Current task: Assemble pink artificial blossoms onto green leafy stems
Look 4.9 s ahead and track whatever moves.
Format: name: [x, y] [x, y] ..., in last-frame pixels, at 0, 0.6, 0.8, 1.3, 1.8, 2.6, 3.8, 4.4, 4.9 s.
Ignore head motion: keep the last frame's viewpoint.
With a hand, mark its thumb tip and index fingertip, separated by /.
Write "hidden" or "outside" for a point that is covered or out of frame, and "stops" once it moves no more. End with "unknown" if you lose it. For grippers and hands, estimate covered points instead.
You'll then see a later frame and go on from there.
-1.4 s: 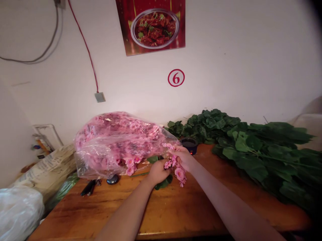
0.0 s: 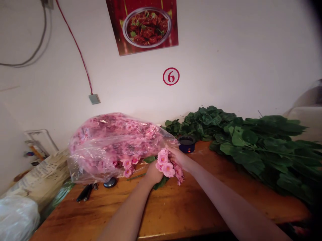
small pink blossom sprig: [164, 163] [163, 166] [163, 164] [161, 161] [160, 162] [160, 161] [192, 137] stops
left hand: [167, 168]/[169, 168] [167, 168]/[169, 169] [170, 168]/[170, 164] [166, 162]/[170, 159] [169, 164]/[170, 161] [167, 161]/[169, 161] [170, 164]/[167, 169] stops
right hand: [165, 147]/[162, 149] [162, 157]/[159, 149] [162, 154]/[159, 150] [163, 154]/[159, 155] [161, 159]/[158, 161] [167, 161]/[157, 160] [193, 136]/[192, 134] [190, 136]/[189, 136] [189, 137]/[189, 137]

